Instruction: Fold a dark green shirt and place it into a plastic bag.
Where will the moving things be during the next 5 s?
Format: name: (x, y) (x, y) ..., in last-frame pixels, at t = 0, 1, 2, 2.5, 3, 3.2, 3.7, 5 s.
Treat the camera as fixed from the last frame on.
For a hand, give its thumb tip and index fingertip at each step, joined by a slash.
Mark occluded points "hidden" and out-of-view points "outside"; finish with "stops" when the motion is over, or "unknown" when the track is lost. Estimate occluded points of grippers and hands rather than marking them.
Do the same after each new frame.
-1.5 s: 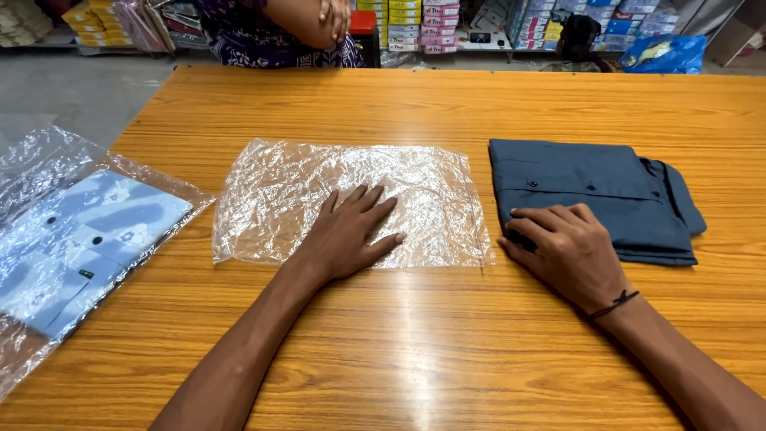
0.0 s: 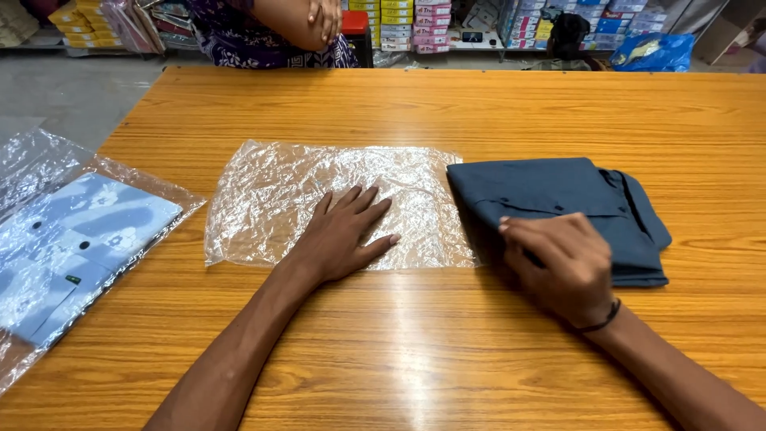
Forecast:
folded dark green shirt: (553, 218) (547, 223) (538, 218) (543, 219) (541, 223) (535, 229) (541, 228) (528, 234)
clear plastic bag: (341, 206) (341, 206) (341, 206) (341, 206) (341, 209) (339, 213) (335, 213) (325, 227)
left hand: (397, 239)/(388, 200) (401, 234)/(412, 210) (402, 231)/(417, 205) (398, 229)/(416, 205) (394, 225)/(414, 201) (411, 254)/(426, 208) (426, 280)/(440, 265) (406, 236)/(391, 191)
right hand: (507, 236)/(511, 232) (515, 227)/(516, 190) (496, 226)/(497, 184) (482, 271)/(463, 254) (479, 281)/(451, 260) (467, 315)/(442, 266) (473, 296)/(464, 284) (508, 239)/(503, 200)

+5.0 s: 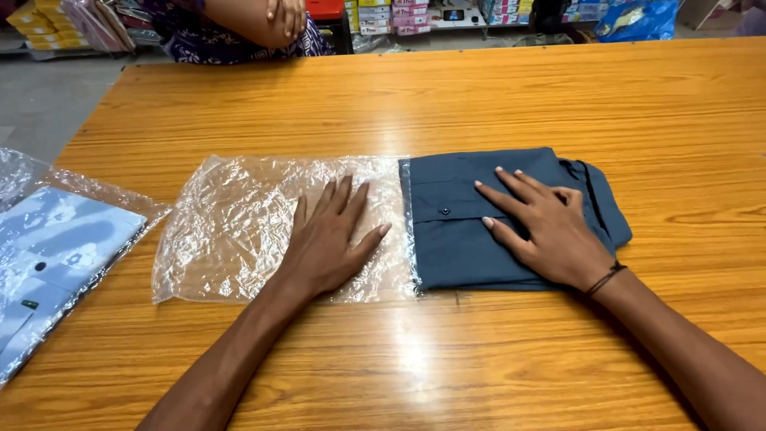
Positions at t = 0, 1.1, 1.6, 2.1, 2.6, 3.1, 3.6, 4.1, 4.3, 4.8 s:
folded dark green shirt: (509, 220) (484, 243) (477, 246) (464, 251) (462, 239) (435, 232) (421, 227) (417, 239) (440, 262) (427, 227)
clear plastic bag: (290, 229) (292, 237) (294, 226) (300, 220) (346, 176) (364, 148) (368, 127) (360, 135) (395, 145) (392, 143)
left hand: (384, 230)/(368, 183) (396, 246)/(390, 194) (410, 265)/(408, 206) (408, 268)/(410, 208) (403, 253)/(408, 200) (375, 228)/(379, 194) (370, 216)/(384, 201) (374, 226)/(398, 195) (399, 243)/(426, 216) (397, 240)/(427, 211)
right hand: (489, 226)/(482, 187) (463, 243)/(458, 198) (463, 242)/(462, 199) (467, 266)/(445, 216) (454, 253)/(456, 201) (473, 321)/(438, 243) (437, 276)/(417, 221) (439, 296)/(416, 247) (449, 329)/(434, 276) (458, 278)/(432, 234)

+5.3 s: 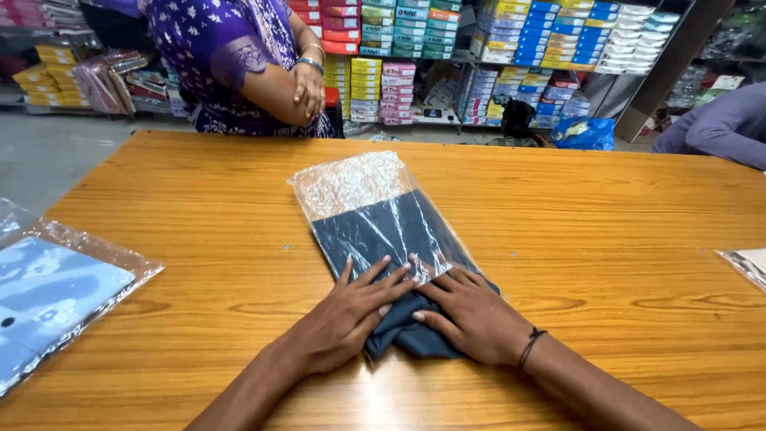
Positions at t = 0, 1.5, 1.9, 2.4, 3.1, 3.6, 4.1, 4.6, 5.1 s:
folded dark green shirt: (401, 273) (424, 258) (432, 251) (409, 231) (406, 224) (401, 248) (439, 128) (397, 244) (382, 301)
clear plastic bag: (381, 225) (421, 221) (438, 215) (406, 211) (406, 211) (398, 228) (434, 135) (405, 190) (391, 251)
left hand: (385, 302)/(413, 276) (374, 282)/(383, 257) (361, 284)/(368, 254) (349, 247)/(345, 227) (353, 269)/(341, 216) (351, 254)/(351, 244) (300, 2)/outside outside outside
right hand: (417, 313)/(416, 283) (419, 290)/(431, 263) (434, 300)/(439, 266) (461, 301)/(431, 228) (464, 252)/(466, 236) (451, 281)/(442, 238) (561, 97)/(531, 96) (557, 81)/(515, 65) (598, 85)/(569, 66)

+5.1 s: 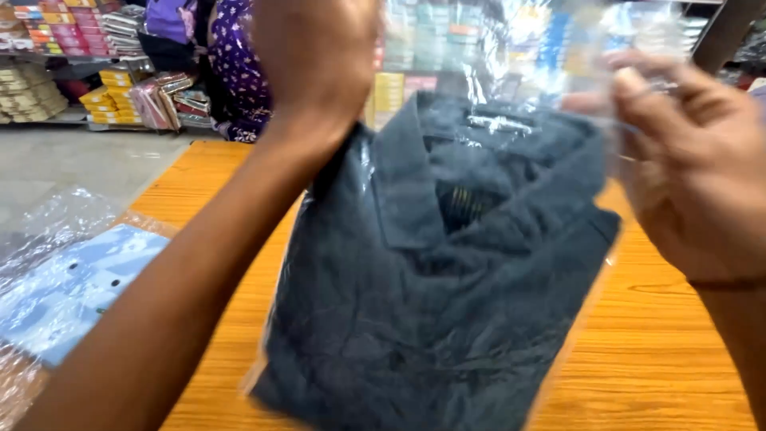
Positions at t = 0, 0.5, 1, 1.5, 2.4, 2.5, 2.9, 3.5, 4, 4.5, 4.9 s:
folded dark green shirt: (437, 275) (464, 339) (458, 319) (461, 331) (448, 309) (438, 308) (429, 310) (432, 306) (443, 316) (441, 317) (441, 332)
clear plastic bag: (445, 233) (461, 328) (453, 306) (435, 326) (438, 299) (432, 298) (427, 300) (430, 296) (441, 303) (441, 305) (440, 320)
left hand: outside/(350, 5) (450, 280)/(438, 239) (450, 298)/(431, 254) (434, 297)/(410, 280) (417, 275)/(402, 253) (433, 289)/(413, 257) (444, 314)/(434, 266) (451, 329)/(431, 277) (412, 303)/(412, 289) (423, 329)/(421, 281) (381, 282)/(356, 244)
right hand: (624, 94)/(599, 80) (477, 282)/(485, 239) (456, 297)/(446, 250) (462, 315)/(458, 268) (498, 292)/(509, 287) (508, 284)/(512, 281) (473, 329)/(452, 280) (477, 330)/(458, 282) (486, 315)/(478, 291) (479, 333)/(459, 290) (492, 282)/(499, 251)

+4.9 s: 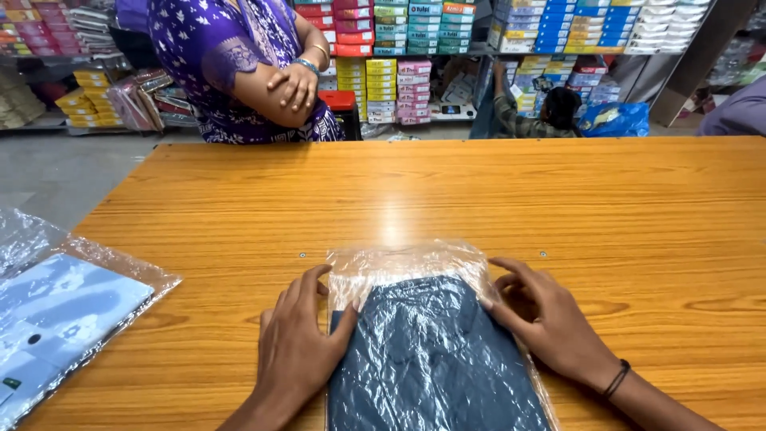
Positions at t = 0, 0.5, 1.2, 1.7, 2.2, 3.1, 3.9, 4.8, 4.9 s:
folded dark green shirt: (429, 365) (441, 371) (435, 287) (440, 286) (442, 290) (398, 325) (387, 337) (393, 346) (392, 346)
clear plastic bag: (427, 350) (440, 346) (436, 310) (442, 296) (443, 301) (404, 334) (393, 342) (402, 347) (401, 346)
left hand: (355, 309)/(325, 264) (356, 284)/(347, 247) (361, 361)/(359, 360) (371, 403)/(370, 387) (375, 391)/(353, 376) outside/(435, 430) outside (355, 345)/(355, 289) (356, 349)/(356, 291)
right hand: (486, 302)/(493, 261) (508, 273)/(497, 258) (528, 363)/(524, 361) (547, 411)/(540, 402) (537, 381)/(546, 356) (545, 355)/(530, 323) (497, 374)/(500, 301) (459, 337)/(474, 272) (456, 341)/(471, 274)

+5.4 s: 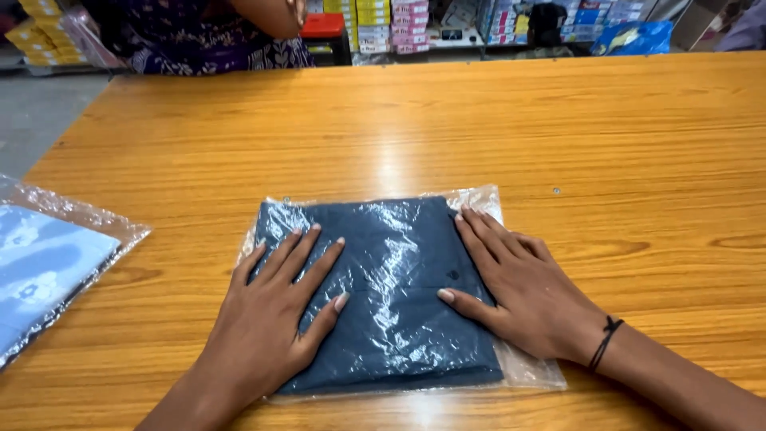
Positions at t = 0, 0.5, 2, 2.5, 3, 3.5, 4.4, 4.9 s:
folded dark green shirt: (377, 293) (415, 321) (427, 329) (419, 332) (433, 329) (444, 311) (444, 299) (444, 294)
clear plastic bag: (389, 293) (421, 312) (423, 309) (409, 311) (414, 311) (413, 315) (422, 308) (435, 310)
left hand: (342, 301)/(338, 239) (374, 348)/(375, 269) (357, 387)/(366, 348) (394, 386)/(401, 289) (372, 367)/(385, 290) (388, 362)/(393, 288) (357, 356)/(371, 287) (352, 343)/(360, 303)
right hand: (447, 293)/(462, 214) (477, 305)/(455, 226) (486, 320)/(445, 259) (448, 369)/(417, 281) (479, 327)/(458, 237) (475, 290)/(471, 217) (492, 268)/(496, 189) (489, 255)/(495, 209)

